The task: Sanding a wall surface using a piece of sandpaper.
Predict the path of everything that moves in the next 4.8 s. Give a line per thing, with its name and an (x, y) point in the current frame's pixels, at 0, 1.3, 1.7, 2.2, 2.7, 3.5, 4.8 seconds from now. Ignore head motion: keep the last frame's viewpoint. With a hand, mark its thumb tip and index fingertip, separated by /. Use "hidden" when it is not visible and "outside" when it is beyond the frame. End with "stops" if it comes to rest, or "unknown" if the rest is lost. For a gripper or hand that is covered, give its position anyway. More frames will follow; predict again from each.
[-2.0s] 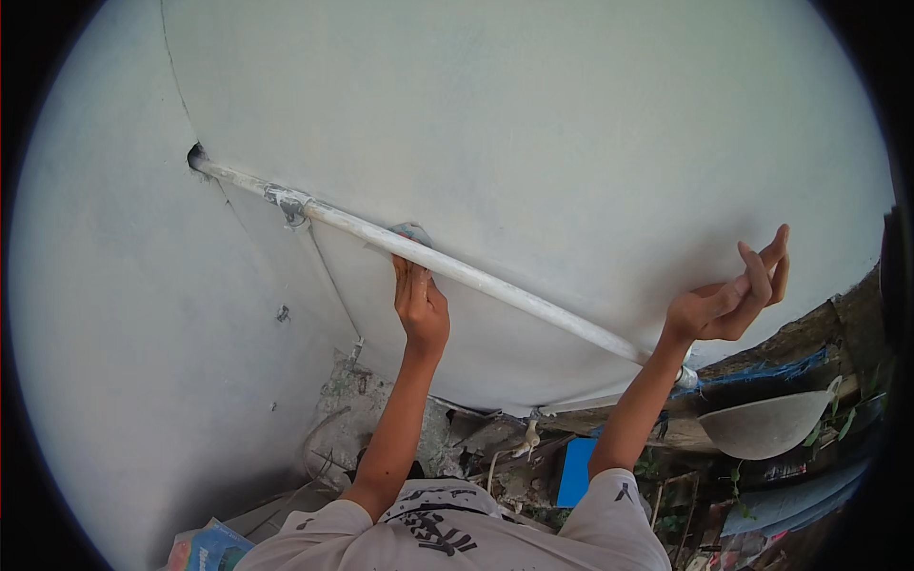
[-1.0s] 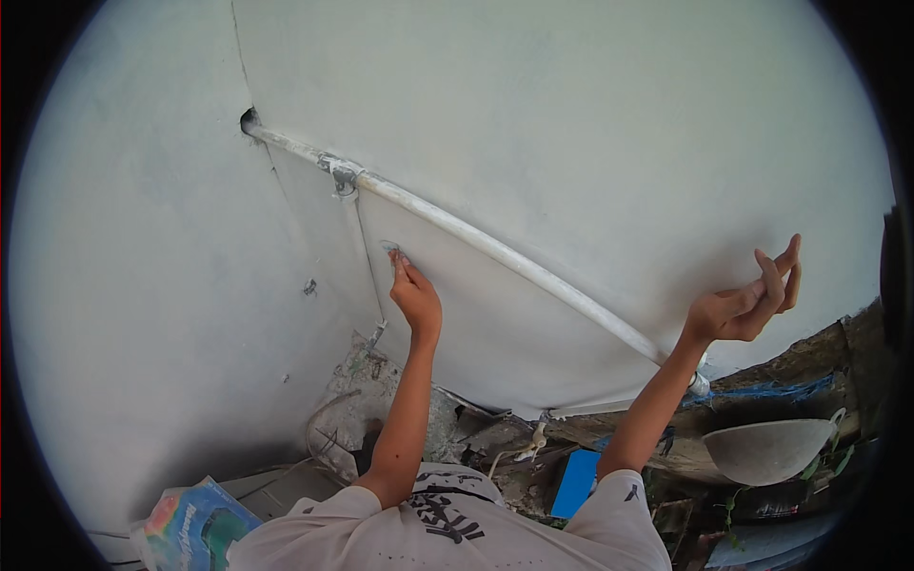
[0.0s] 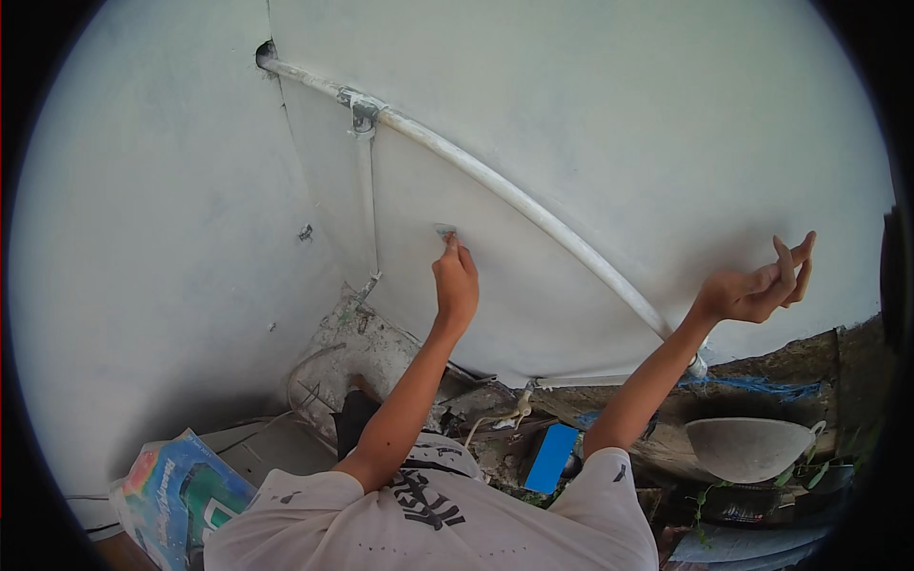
piece of sandpaper: (447, 234) (458, 241) (466, 243) (483, 251) (417, 355) (461, 272) (482, 260)
left hand: (463, 247)/(457, 239) (481, 249)/(470, 239) (484, 257)/(473, 248) (480, 271)/(477, 266) (391, 347)/(397, 354) (266, 423)/(267, 423) (205, 488)/(200, 477)
right hand: (781, 275)/(782, 235) (783, 269)/(781, 232) (785, 271)/(783, 235) (784, 273)/(784, 238) (561, 316)/(564, 283) (475, 283)/(460, 262) (496, 266)/(480, 242)

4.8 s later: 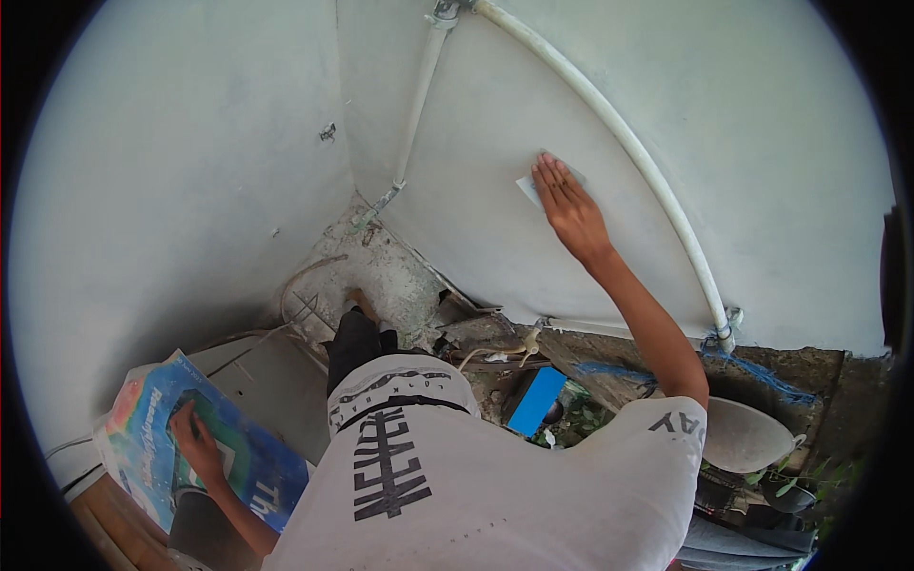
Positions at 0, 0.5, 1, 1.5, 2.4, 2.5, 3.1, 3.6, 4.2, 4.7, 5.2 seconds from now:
piece of sandpaper: (540, 186) (530, 200) (537, 196) (499, 168) (465, 148) (479, 180) (466, 179) (446, 194) (444, 168) (427, 241) (436, 188)
left hand: (194, 418)/(189, 406) (196, 417)/(194, 410) (198, 416)/(195, 410) (199, 415)/(197, 409) (197, 422)/(197, 417) (196, 419)/(196, 415) (199, 419)/(199, 416) (201, 417)/(200, 415) (305, 288)/(307, 279) (386, 217)/(392, 211) (384, 184)/(391, 189)
right hand: (553, 194)/(541, 166) (546, 208)/(537, 183) (555, 207)/(540, 182) (497, 193)/(482, 172) (470, 167)/(455, 144) (478, 197)/(463, 179) (487, 183)/(484, 167) (466, 196)/(447, 184) (462, 180)/(458, 170) (443, 237)/(429, 235) (452, 192)/(444, 186)

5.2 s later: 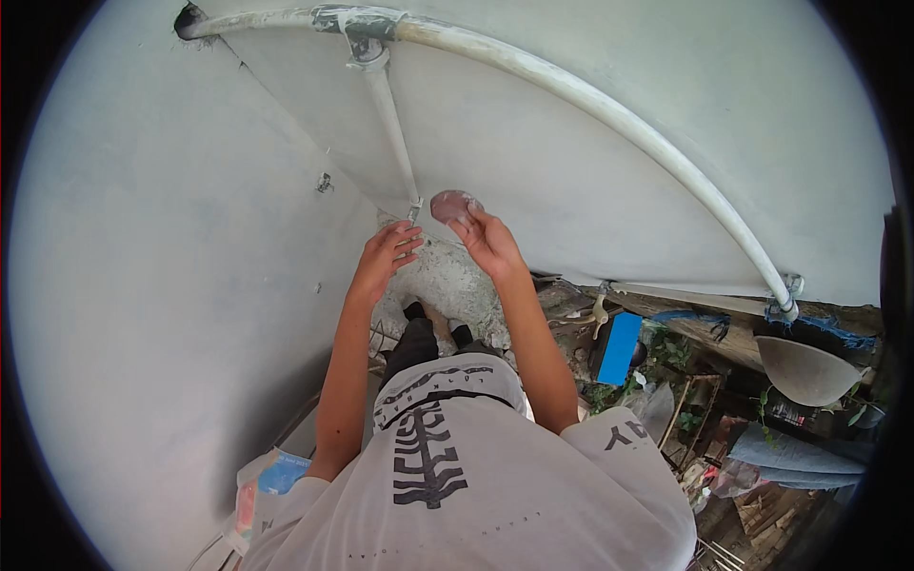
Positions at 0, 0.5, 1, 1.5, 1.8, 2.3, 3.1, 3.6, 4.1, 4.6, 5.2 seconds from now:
piece of sandpaper: (454, 207) (465, 178) (470, 184) (468, 184) (464, 184) (469, 186) (463, 188) (459, 182) (457, 190) (464, 192) (480, 193)
left hand: (400, 228)/(409, 223) (406, 231)/(418, 230) (399, 216)/(414, 217) (401, 151)/(389, 148) (408, 157)/(396, 155) (405, 156)/(393, 155) (406, 160)/(397, 154) (406, 158)/(395, 153) (399, 163)/(390, 156) stops
right hand: (472, 206)/(461, 201) (490, 179)/(480, 170) (493, 185)/(485, 177) (491, 182)/(481, 176) (487, 185)/(478, 178) (495, 190)/(488, 181) (487, 188)/(480, 180) (479, 183)/(471, 174) (477, 185)/(467, 179) (485, 190)/(474, 183) (502, 192)/(496, 185)

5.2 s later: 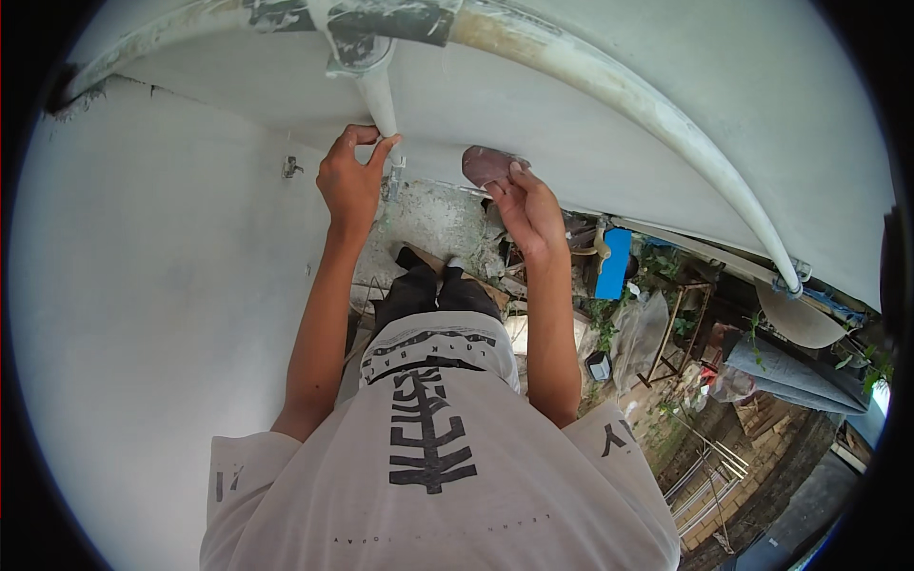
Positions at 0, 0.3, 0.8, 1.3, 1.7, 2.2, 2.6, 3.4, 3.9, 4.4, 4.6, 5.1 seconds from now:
piece of sandpaper: (488, 166) (497, 165) (466, 151) (469, 152) (469, 154) (463, 155) (458, 160) (463, 145) (469, 148) (471, 160) (466, 161) (506, 176)
left hand: (393, 139)/(374, 140) (396, 139)/(377, 139) (397, 138)/(378, 136) (397, 139)/(378, 140) (396, 136)/(377, 138) (394, 138)/(372, 134) (489, 151)/(496, 118) (432, 34)/(466, 5) (445, 42)/outside (446, 46)/(398, 4) (439, 52)/(389, 4) (415, 25)/(365, 2)
right hand: (514, 164)/(505, 154) (528, 165)/(520, 155) (501, 154)/(489, 145) (498, 157)/(486, 147) (494, 152)/(484, 141) (490, 147)/(473, 136) (483, 157)/(468, 146) (491, 142)/(471, 131) (504, 147)/(488, 131) (500, 153)/(490, 140) (495, 155)/(490, 145) (529, 176)/(518, 166)

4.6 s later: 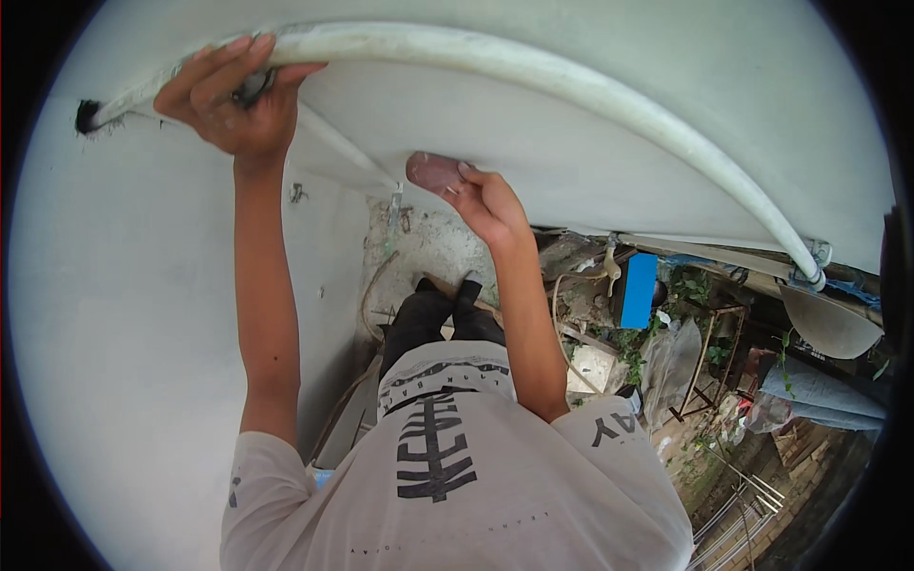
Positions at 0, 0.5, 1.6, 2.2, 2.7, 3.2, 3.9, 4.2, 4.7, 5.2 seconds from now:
piece of sandpaper: (433, 173) (484, 188) (512, 207) (513, 195) (521, 197) (521, 204) (570, 211) (571, 212) (581, 220) (581, 216)
left hand: (324, 68)/(266, 45) (304, 52)/(254, 47) (585, 132)/(610, 29) (563, 121)/(585, 54) (569, 124)/(575, 47) (569, 146)/(579, 68) (598, 117)/(569, 36) (570, 90)/(520, 3) (541, 100)/(502, 27) (565, 83)/(539, 21)
right hand: (461, 165)/(455, 155) (508, 186)/(496, 178) (524, 206)/(520, 195) (531, 194)/(529, 179) (535, 197)/(535, 184) (537, 200)/(538, 184) (579, 211)/(582, 205) (572, 218)/(567, 213) (590, 222)/(586, 215) (589, 219)/(590, 214)

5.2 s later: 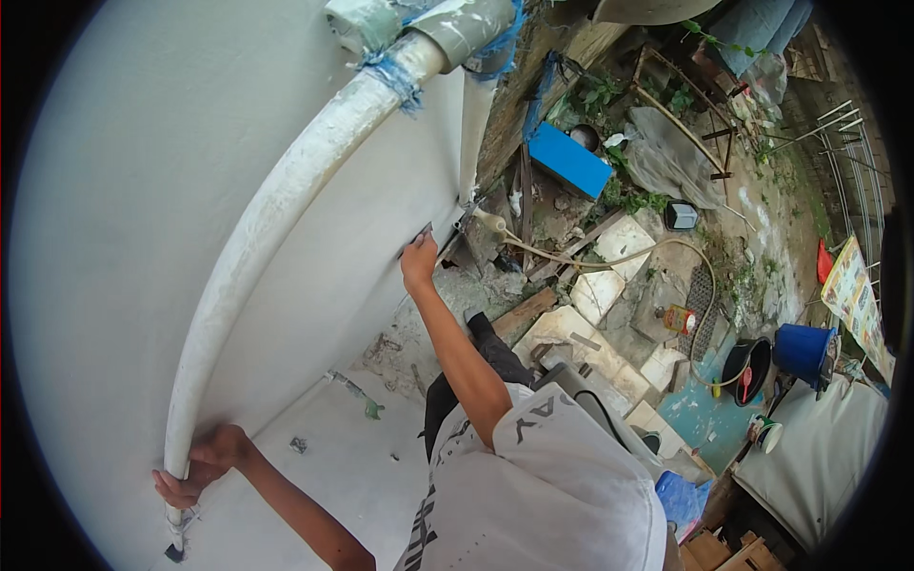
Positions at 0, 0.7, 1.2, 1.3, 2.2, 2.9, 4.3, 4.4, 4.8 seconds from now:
piece of sandpaper: (417, 237) (418, 237) (385, 263) (384, 263) (376, 258) (335, 259) (372, 223) (346, 241) (375, 214)
left hand: (181, 442)/(153, 459) (207, 480)/(159, 469) (213, 485)/(155, 470) (214, 482)/(155, 460) (211, 484)/(157, 472) (215, 479)/(162, 458) (209, 432)/(166, 423) (208, 433)/(165, 429) (214, 435)/(170, 430)
right hand: (423, 231)/(422, 223) (416, 236)/(424, 223) (389, 255)/(394, 244) (387, 255)/(390, 248) (368, 270)/(384, 249) (345, 301)/(346, 250) (368, 241)/(396, 208) (339, 273)/(362, 235) (362, 252)/(388, 205)

